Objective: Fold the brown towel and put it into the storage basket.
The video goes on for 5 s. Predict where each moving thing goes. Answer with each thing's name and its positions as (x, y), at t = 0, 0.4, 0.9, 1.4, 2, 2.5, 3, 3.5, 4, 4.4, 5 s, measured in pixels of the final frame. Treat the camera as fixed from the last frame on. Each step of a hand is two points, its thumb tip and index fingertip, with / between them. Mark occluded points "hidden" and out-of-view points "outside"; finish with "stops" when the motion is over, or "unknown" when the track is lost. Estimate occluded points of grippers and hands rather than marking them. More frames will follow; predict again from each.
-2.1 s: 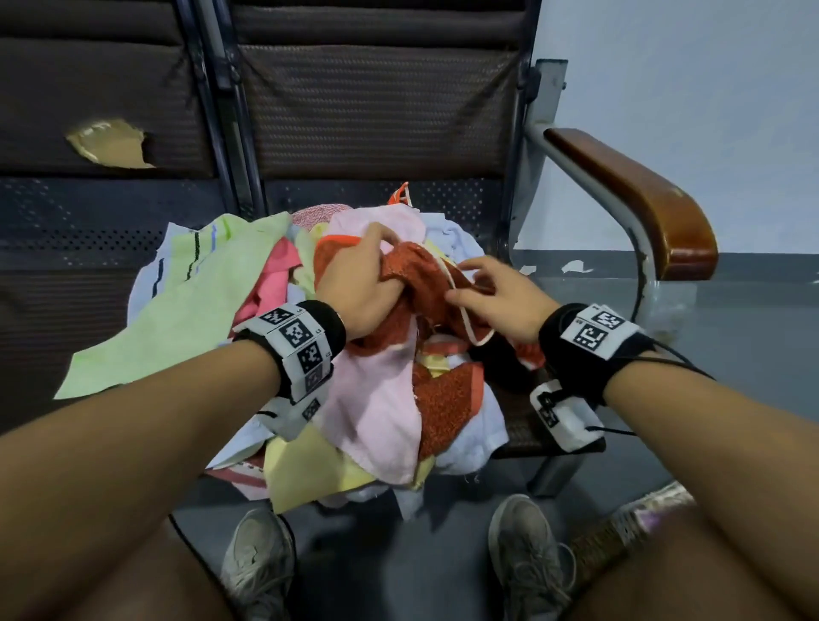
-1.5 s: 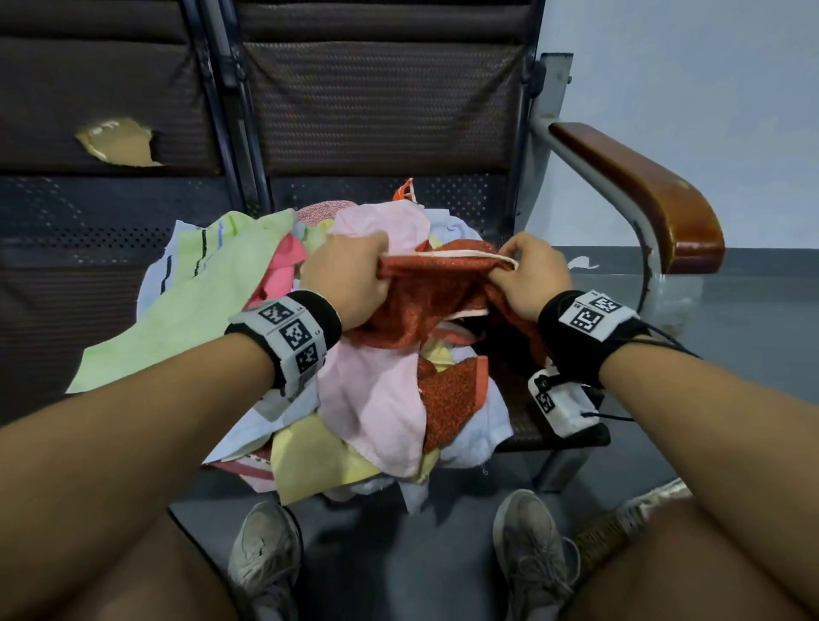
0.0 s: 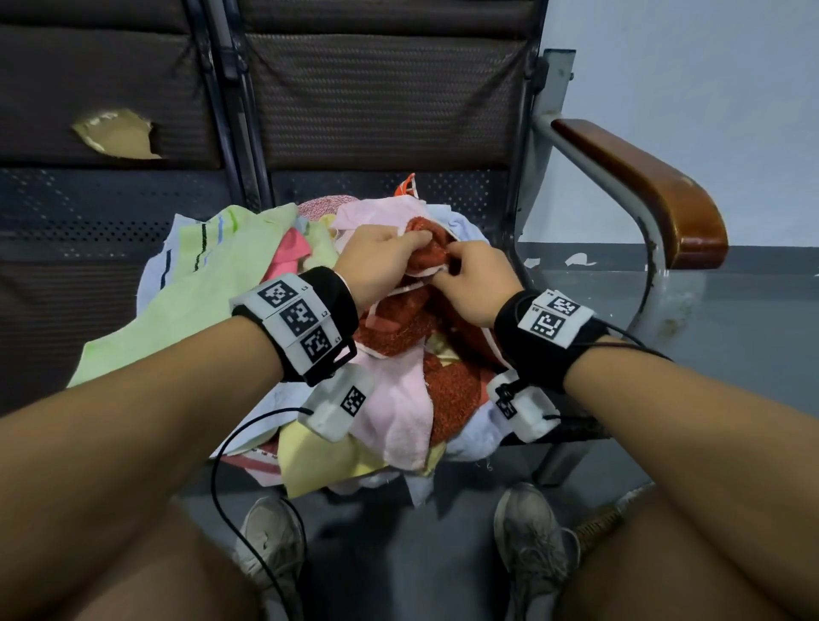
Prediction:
brown towel with white edge: (407, 301) (402, 305) (411, 300) (413, 295) (413, 288) (399, 288) (408, 279) (441, 203) (429, 225) (470, 238) (480, 147)
left hand: (425, 235)/(430, 256) (362, 246)/(394, 234) (365, 254)/(375, 251) (341, 234)/(345, 228) (339, 202)/(350, 229) (290, 208)/(289, 225) (276, 190)/(296, 216) (270, 18)/(268, 9) (379, 21)/(389, 78) (421, 115)/(428, 88) outside
right hand: (428, 269)/(435, 276) (408, 261)/(434, 291) (447, 284)/(463, 303) (477, 264)/(515, 297) (509, 275)/(528, 303) (512, 279)/(526, 293) (544, 238)/(520, 247) (585, 16)/(622, 90) (528, 50)/(523, 113) (537, 142)/(495, 135) (572, 10)/(571, 24)

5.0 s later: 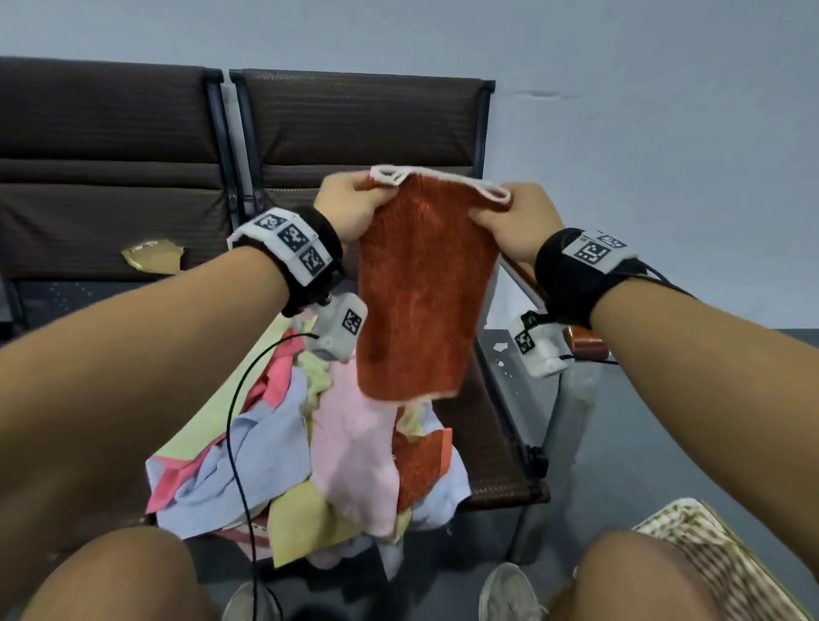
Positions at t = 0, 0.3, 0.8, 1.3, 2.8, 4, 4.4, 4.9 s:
brown towel with white edge: (422, 284) (402, 285) (389, 429) (387, 398) (393, 411) outside outside outside
left hand: (394, 194)/(398, 184) (361, 264)/(370, 244) (358, 396)/(357, 398) (356, 380)/(347, 388) (385, 375)/(368, 378) outside unknown
right hand: (469, 211)/(471, 217) (449, 269)/(450, 281) (433, 424)/(422, 417) (426, 376)/(438, 355) (424, 408)/(429, 417) outside outside outside

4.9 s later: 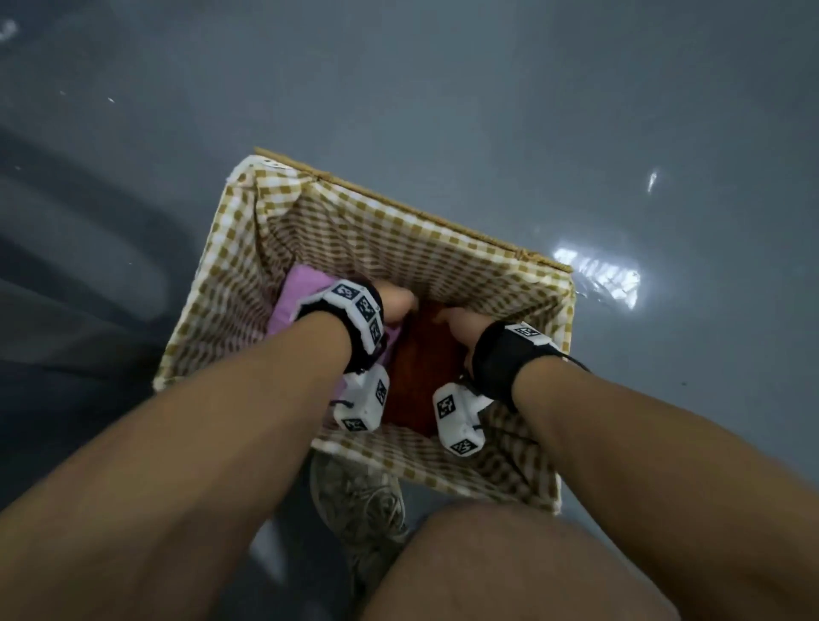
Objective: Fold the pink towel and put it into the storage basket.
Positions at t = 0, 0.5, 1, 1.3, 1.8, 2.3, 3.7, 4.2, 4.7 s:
brown towel with white edge: (422, 365) (395, 411) hidden hidden hidden hidden hidden hidden hidden
right hand: (432, 317)/(432, 315) (24, 278)/(51, 281) unknown

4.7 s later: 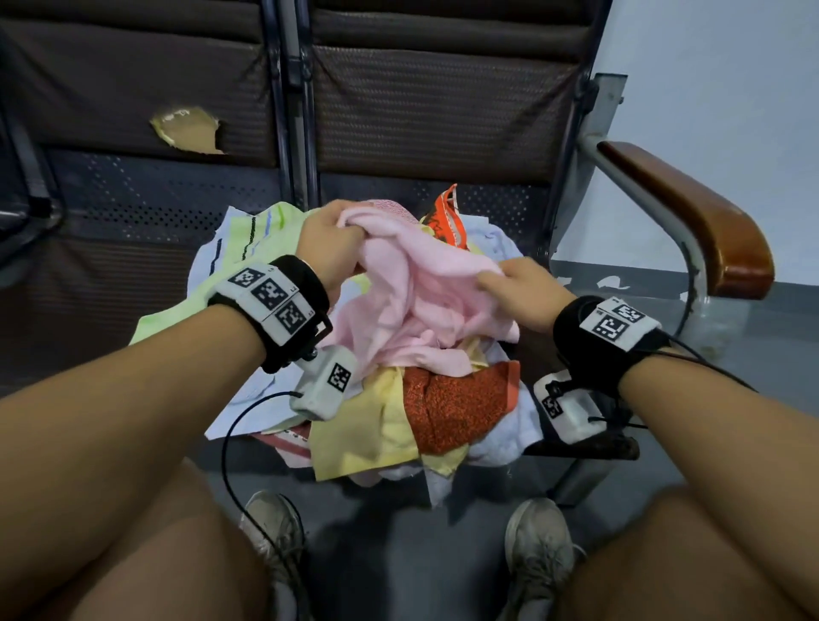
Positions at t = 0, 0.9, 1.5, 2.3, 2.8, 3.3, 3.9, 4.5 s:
light pink towel: (412, 292) (420, 284) (413, 297) (424, 285) (433, 297) (441, 246) (455, 228) (459, 257)
left hand: (371, 235)/(372, 218) (367, 219)/(382, 215) (331, 220)/(339, 209) (311, 238)/(327, 218) (322, 281)/(324, 246) (337, 125)/(348, 134) (321, 22)/(321, 82) (416, 178)/(420, 134)
right hand: (475, 279)/(493, 302) (462, 245)/(461, 273) (479, 293)/(493, 321) (506, 268)/(530, 296) (503, 295)/(532, 303) (604, 198)/(591, 211) (586, 76)/(585, 111) (506, 178)/(479, 176)

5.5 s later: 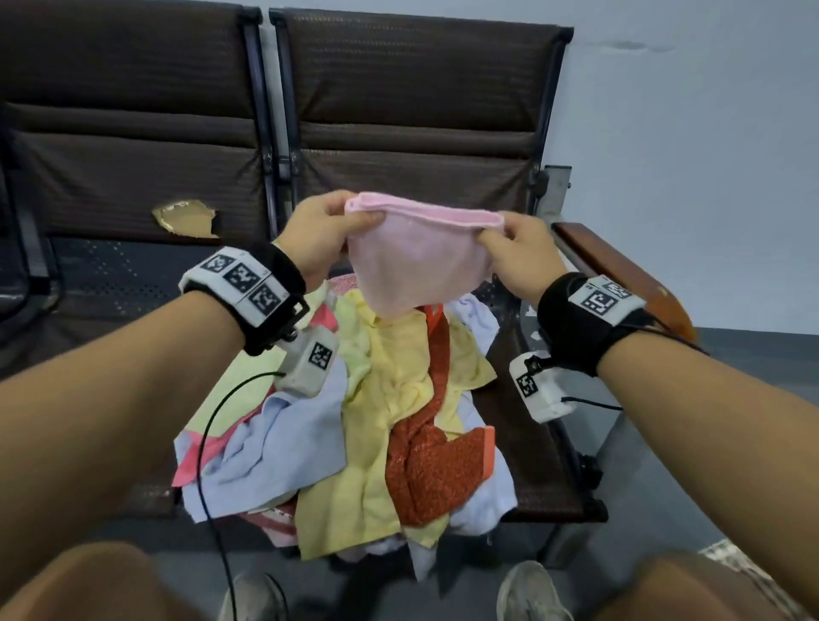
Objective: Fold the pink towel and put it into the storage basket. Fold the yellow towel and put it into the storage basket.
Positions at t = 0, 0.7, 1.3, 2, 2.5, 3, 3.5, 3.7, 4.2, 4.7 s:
light pink towel: (420, 250) (404, 393) (397, 382) (404, 394) (406, 401) (448, 390) (591, 439) (761, 526) outside outside
left hand: (377, 216)/(378, 215) (359, 366)/(361, 346) (371, 405)/(377, 380) (370, 349)/(354, 367) (374, 358)/(354, 397) (432, 343)/(424, 326) (575, 447)/(565, 419) (705, 525)/(695, 503) outside/(685, 597) (699, 620)/outside
right hand: (485, 231)/(475, 241) (455, 373)/(455, 371) (420, 410)/(413, 387) (421, 378)/(436, 392) (433, 389)/(443, 400) (445, 362)/(458, 321) (600, 383)/(587, 371) (798, 479)/(766, 456) outside outside

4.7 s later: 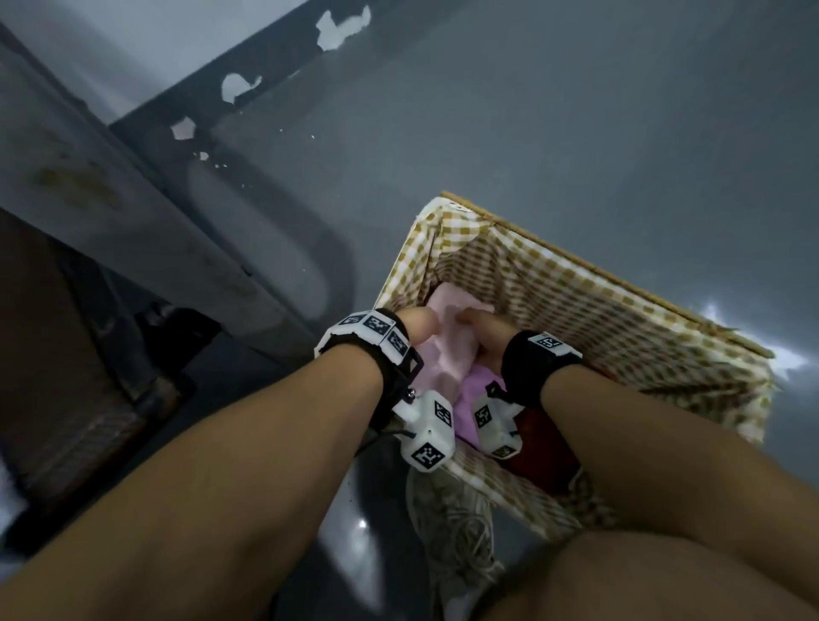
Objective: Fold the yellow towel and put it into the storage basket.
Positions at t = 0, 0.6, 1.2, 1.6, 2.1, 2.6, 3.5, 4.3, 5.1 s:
light pink towel: (448, 339) (385, 417) hidden hidden hidden hidden hidden hidden hidden
left hand: (434, 329)/(425, 340) (250, 290)/(262, 304) outside outside outside outside unknown
right hand: (455, 315)/(459, 325) (250, 273)/(256, 297) outside outside outside outside outside outside outside

